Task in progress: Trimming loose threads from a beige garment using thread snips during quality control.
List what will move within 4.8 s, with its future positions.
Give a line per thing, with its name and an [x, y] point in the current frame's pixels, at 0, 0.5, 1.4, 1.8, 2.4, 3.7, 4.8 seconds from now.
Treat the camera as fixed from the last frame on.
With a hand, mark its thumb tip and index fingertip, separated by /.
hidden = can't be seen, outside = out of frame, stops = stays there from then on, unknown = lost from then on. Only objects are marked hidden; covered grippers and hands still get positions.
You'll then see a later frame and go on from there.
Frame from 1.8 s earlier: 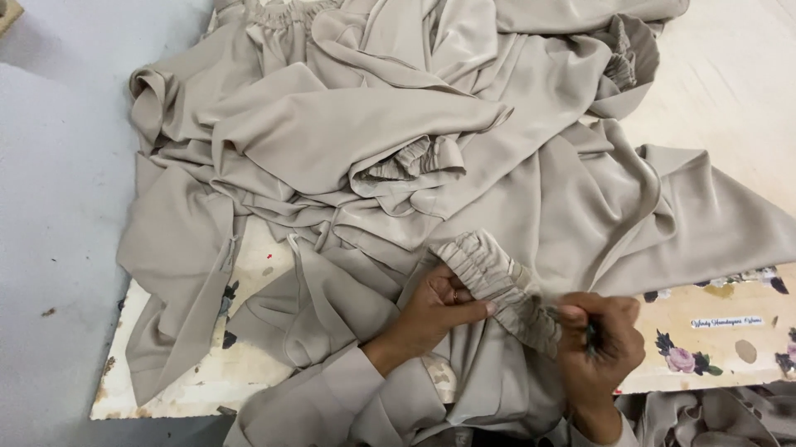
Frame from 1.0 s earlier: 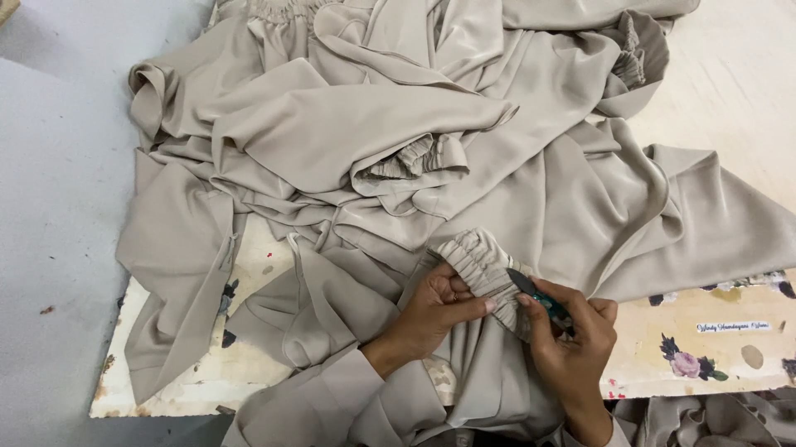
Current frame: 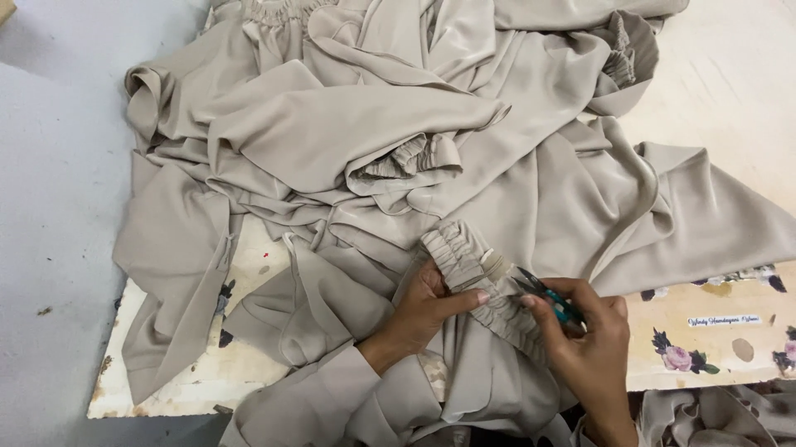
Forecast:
teal and black thread snips: [551, 299] [536, 289] [542, 294] [541, 294] [556, 285] [543, 356] [535, 283]
left hand: [486, 295]/[481, 270] [485, 298]/[482, 268] [487, 302]/[481, 276] [486, 309]/[481, 276] [481, 301]/[474, 272] [481, 303]/[478, 265] [467, 291]/[465, 265]
right hand: [526, 301]/[540, 299] [516, 288]/[525, 281] [521, 288]/[530, 291] [512, 289]/[516, 268] [534, 290]/[545, 274] [547, 364]/[512, 359] [527, 282]/[529, 270]

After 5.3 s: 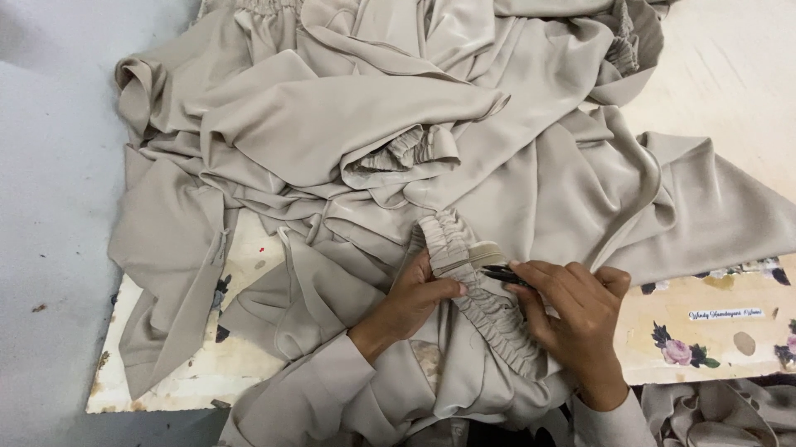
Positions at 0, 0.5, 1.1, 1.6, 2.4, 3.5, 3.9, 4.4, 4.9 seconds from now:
teal and black thread snips: [511, 277] [503, 284] [532, 290] [506, 329] [526, 307] [549, 293] [739, 257] [568, 217] [621, 109]
beige garment with elastic waistband: [480, 340] [480, 344] [478, 346] [472, 366] [474, 355] [477, 367] [479, 358] [461, 384] [447, 285]
left hand: [464, 288]/[466, 261] [469, 290]/[468, 262] [450, 271]/[460, 245] [457, 259]/[495, 248] [473, 289]/[463, 232] [478, 303]/[476, 246] [472, 287]/[471, 248] [460, 404]/[466, 352] [337, 136]/[346, 139]
right hand: [518, 275]/[514, 266] [508, 282]/[508, 273] [508, 292]/[524, 268] [459, 314]/[476, 288] [493, 286]/[498, 278] [502, 271]/[502, 276] [726, 265]/[721, 236] [501, 241]/[507, 221] [559, 101]/[559, 60]

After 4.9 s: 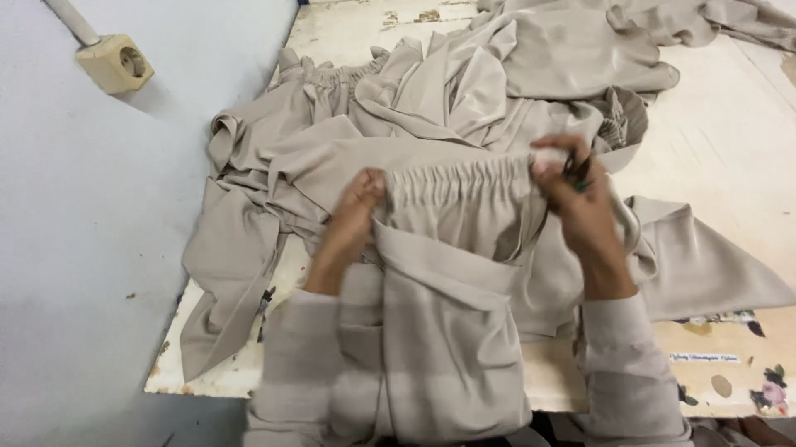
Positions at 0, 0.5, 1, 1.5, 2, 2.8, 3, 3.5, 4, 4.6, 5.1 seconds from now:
teal and black thread snips: [578, 175] [521, 205] [479, 242] [487, 226] [451, 218] [451, 220] [460, 222] [448, 225] [444, 226] stops
beige garment with elastic waistband: [454, 298] [462, 299] [450, 287] [449, 291] [446, 286] [446, 290] [449, 292] [444, 283] [438, 273] [446, 288] [450, 293]
left hand: [378, 180]/[385, 183] [420, 213]/[424, 218] [449, 238]/[445, 222] [446, 243]/[442, 225] [443, 235]/[439, 216] [442, 241]/[439, 218] [432, 228]/[438, 231] [426, 214]/[425, 227] [428, 206]/[424, 221] [427, 217]/[432, 215] [430, 226]/[434, 214]
right hand: [536, 167]/[537, 141] [494, 199]/[490, 187] [454, 229]/[454, 222] [456, 231]/[469, 208] [446, 220]/[448, 209] [450, 221]/[451, 218] [450, 228]/[458, 212] [447, 227]/[450, 217] [445, 227]/[446, 220] [449, 224]/[449, 219] [442, 226]/[443, 219]

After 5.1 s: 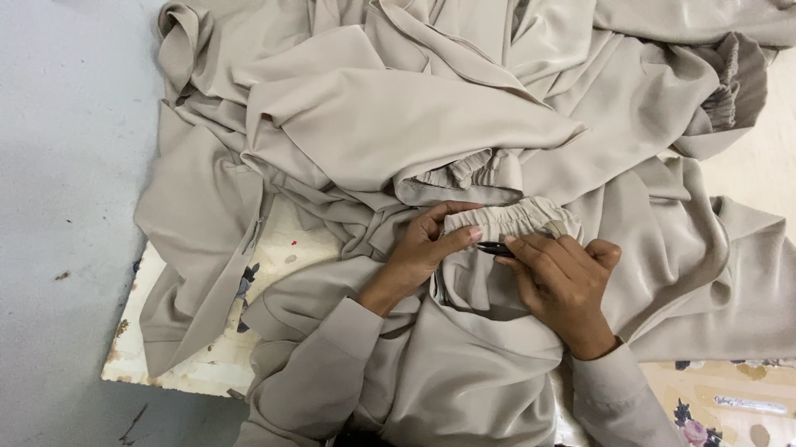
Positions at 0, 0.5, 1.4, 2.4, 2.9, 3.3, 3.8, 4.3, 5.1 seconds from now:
teal and black thread snips: [501, 250] [497, 250] [566, 269] [559, 338] [613, 330] [625, 357] [621, 360] stops
beige garment with elastic waistband: [490, 325] [491, 327] [498, 341] [504, 404] [499, 375] [496, 353] [499, 364] [492, 378] [475, 371]
left hand: [476, 231]/[479, 208] [476, 235]/[477, 209] [488, 271]/[491, 235] [531, 352]/[531, 292] [497, 281]/[492, 248] [484, 261]/[471, 217] [491, 273]/[470, 216] [484, 290]/[469, 241] [456, 263]/[474, 261]
right hand: [501, 248]/[505, 239] [514, 245]/[506, 251] [559, 263]/[545, 257] [560, 330]/[564, 331] [595, 329]/[614, 317] [615, 365]/[637, 352] [615, 366]/[637, 361] [610, 363]/[634, 356] [609, 360]/[634, 349]

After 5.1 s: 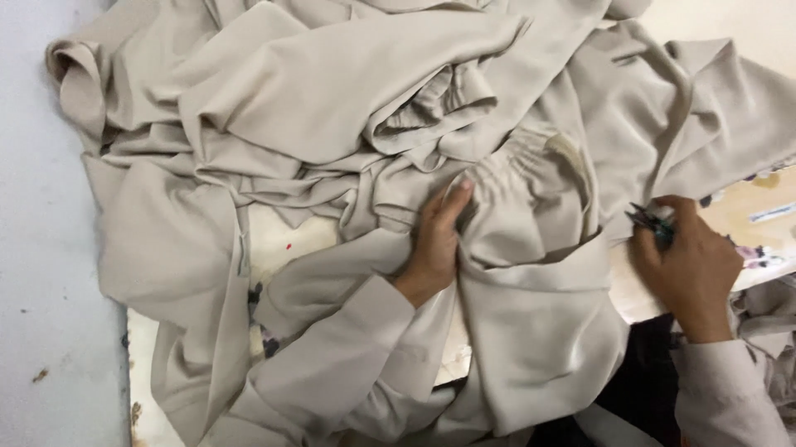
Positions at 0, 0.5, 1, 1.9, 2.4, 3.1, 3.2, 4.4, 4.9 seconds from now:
teal and black thread snips: [652, 223] [655, 220] [667, 217] [663, 233] [684, 213] [729, 142] [645, 180] [572, 196] [574, 197]
beige garment with elastic waistband: [535, 279] [537, 268] [549, 264] [613, 288] [585, 282] [580, 272] [578, 273] [559, 265] [558, 267]
left hand: [470, 182]/[485, 175] [477, 181]/[474, 212] [495, 190]/[491, 175] [558, 198]/[550, 168] [564, 223]/[529, 169] [563, 244]/[546, 180] [557, 227]/[548, 189] [529, 215]/[529, 191] [533, 218]/[528, 184]
right hand: [645, 227]/[662, 206] [642, 222]/[672, 200] [651, 222]/[682, 192] [644, 246]/[633, 217] [632, 209]/[637, 215] [673, 133]/[671, 105] [584, 191]/[583, 127] [586, 185]/[576, 186] [591, 186]/[577, 186]

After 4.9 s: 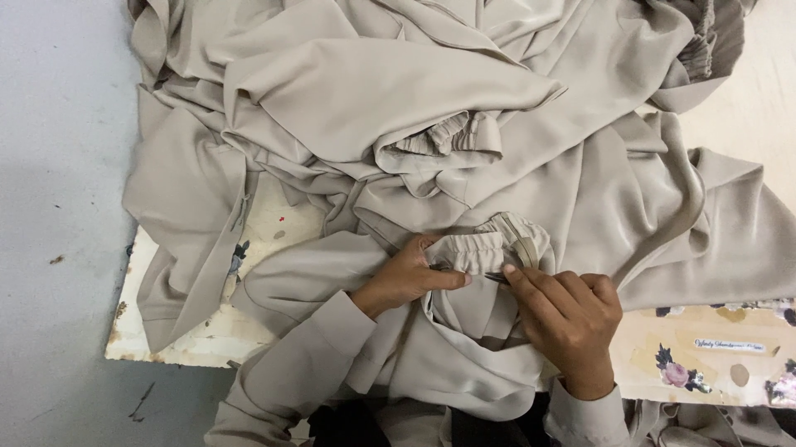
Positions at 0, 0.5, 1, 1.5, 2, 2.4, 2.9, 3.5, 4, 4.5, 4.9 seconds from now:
teal and black thread snips: [502, 277] [506, 275] [498, 291] [492, 286] [530, 278] [496, 273] [528, 291] [509, 311] [504, 303] [498, 302] [494, 302]
left hand: [474, 277]/[484, 246] [469, 283]/[485, 241] [477, 285]/[488, 234] [476, 287]/[492, 234] [473, 293]/[475, 263] [475, 296]/[477, 271] [484, 289]/[492, 266] [466, 292]/[472, 310] [465, 289]/[469, 309] [470, 287]/[466, 311] [471, 289]/[460, 313]
right hand: [520, 273]/[508, 269] [518, 272]/[514, 267] [500, 293]/[509, 281] [488, 288]/[500, 273] [510, 276]/[519, 256] [505, 276]/[503, 269] [510, 284]/[510, 275] [511, 312]/[521, 300] [506, 308]/[519, 299] [498, 308]/[514, 298] [497, 308]/[509, 303]

